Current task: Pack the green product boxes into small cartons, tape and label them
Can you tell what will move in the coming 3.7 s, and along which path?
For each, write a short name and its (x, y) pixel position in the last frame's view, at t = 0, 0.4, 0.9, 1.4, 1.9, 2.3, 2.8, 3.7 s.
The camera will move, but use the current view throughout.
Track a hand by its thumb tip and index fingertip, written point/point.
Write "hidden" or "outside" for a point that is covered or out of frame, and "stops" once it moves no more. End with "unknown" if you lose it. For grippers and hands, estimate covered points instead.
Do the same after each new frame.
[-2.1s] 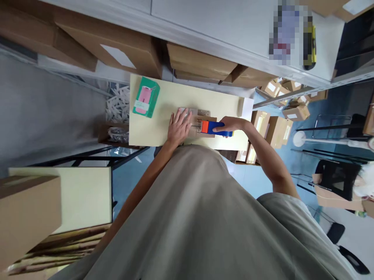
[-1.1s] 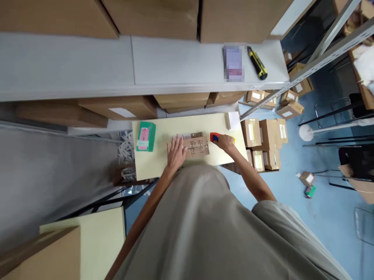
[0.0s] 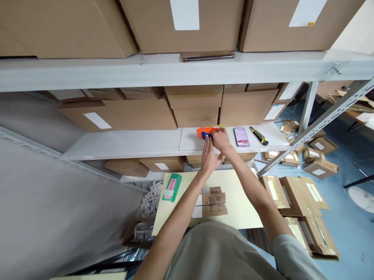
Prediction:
small brown carton: (210, 205) (210, 205) (208, 201) (209, 200) (208, 196) (204, 189) (205, 200) (141, 256)
left hand: (221, 152)/(210, 135) (220, 157)/(210, 140) (204, 202)/(198, 202) (199, 206)/(196, 201) (193, 204)/(193, 196) (186, 192)/(189, 191) (196, 211)/(193, 194) (153, 265)/(143, 236)
right hand: (211, 135)/(212, 135) (209, 140)/(211, 134) (215, 201)/(226, 193) (223, 199)/(224, 191) (221, 199)/(223, 199) (223, 190)/(223, 186) (215, 203)/(223, 192) (176, 230)/(166, 213)

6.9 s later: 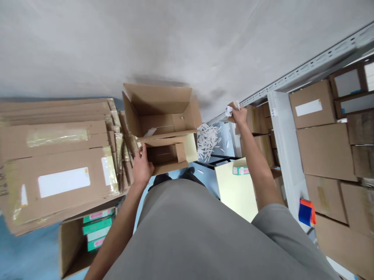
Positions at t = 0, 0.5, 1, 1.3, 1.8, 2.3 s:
crumpled white paper wad: (229, 111) (241, 113) (193, 119) (170, 151) (157, 160) (156, 162)
folded paper scrap: (237, 105) (249, 108) (199, 105) (175, 137) (169, 158) (168, 155)
left hand: (150, 163)/(144, 143) (151, 162)/(143, 142) (156, 153)/(145, 142) (173, 156)/(167, 142) (158, 164)/(156, 154) (156, 165)/(155, 154)
right hand: (229, 107)/(230, 110) (243, 109)/(243, 112) (186, 108)/(189, 112) (165, 139)/(165, 139) (169, 159)/(166, 156) (171, 159)/(172, 161)

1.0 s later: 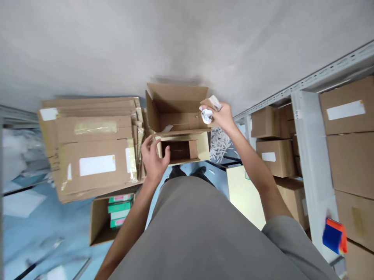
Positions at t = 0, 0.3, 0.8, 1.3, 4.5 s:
crumpled white paper wad: (207, 116) (181, 145) (170, 153) (169, 155) (174, 154)
folded paper scrap: (214, 103) (187, 133) (181, 152) stops
left hand: (170, 147)/(161, 135) (185, 150)/(181, 137) (171, 158)/(170, 148) (170, 158)/(170, 148) (170, 157)/(161, 144)
right hand: (201, 105)/(204, 110) (179, 134)/(179, 134) (181, 154)/(179, 151) (184, 154)/(184, 156) (190, 155)/(199, 148)

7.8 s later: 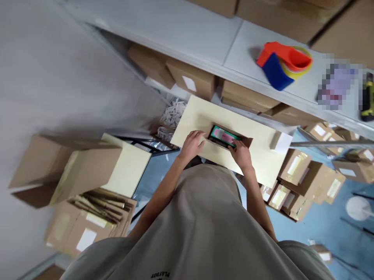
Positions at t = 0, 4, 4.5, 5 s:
small brown carton: (227, 138) (218, 139) stops
cardboard box of packing paper: (164, 132) (115, 131) (101, 155) (84, 181)
left hand: (203, 141)/(207, 134) (103, 158)/(107, 161) unknown
right hand: (229, 146)/(229, 140) (165, 120)/(163, 121) (147, 135)/(147, 137) (85, 172)/(90, 160)

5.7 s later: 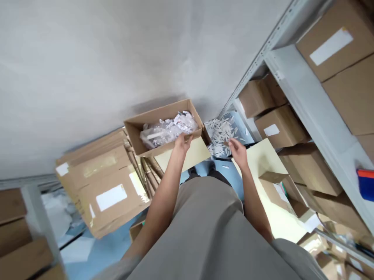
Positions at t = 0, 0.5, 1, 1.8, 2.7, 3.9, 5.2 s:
small brown carton: (285, 194) (284, 190) (278, 188) (203, 150) (187, 154) (186, 154) (204, 152)
green product box: (283, 191) (283, 191) (286, 187) (205, 149) (182, 152) (182, 152) (204, 152)
small crumpled paper piece: hidden hidden hidden hidden (178, 112) (179, 112) (216, 149)
right hand: (228, 142)/(228, 139) (301, 195)/(297, 192) (306, 206)/(294, 207) (225, 146)/(223, 153) (176, 123)/(177, 121) (172, 121)/(172, 121) (222, 155)/(221, 157)

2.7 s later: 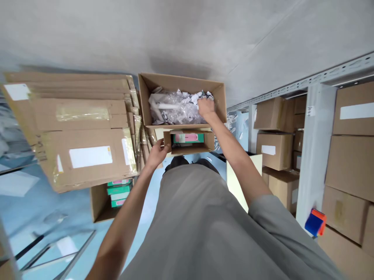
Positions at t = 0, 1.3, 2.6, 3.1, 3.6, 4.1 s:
small brown carton: (190, 142) (190, 141) (209, 147) (246, 190) (248, 200) (249, 199)
green product box: (188, 138) (188, 138) (210, 148) (249, 192) (252, 202) (252, 202)
small crumpled paper piece: (205, 96) (207, 97) (223, 151) (255, 201) (255, 211) hidden
left hand: (170, 144)/(168, 140) (172, 143)/(171, 139) (196, 147)/(195, 141) (245, 181)/(246, 179) (247, 197)/(248, 192) (250, 196)/(259, 188)
right hand: (195, 106)/(197, 103) (192, 102)/(191, 101) (226, 159)/(223, 159) (254, 210)/(251, 205) (256, 215)/(256, 212) (255, 212)/(254, 210)

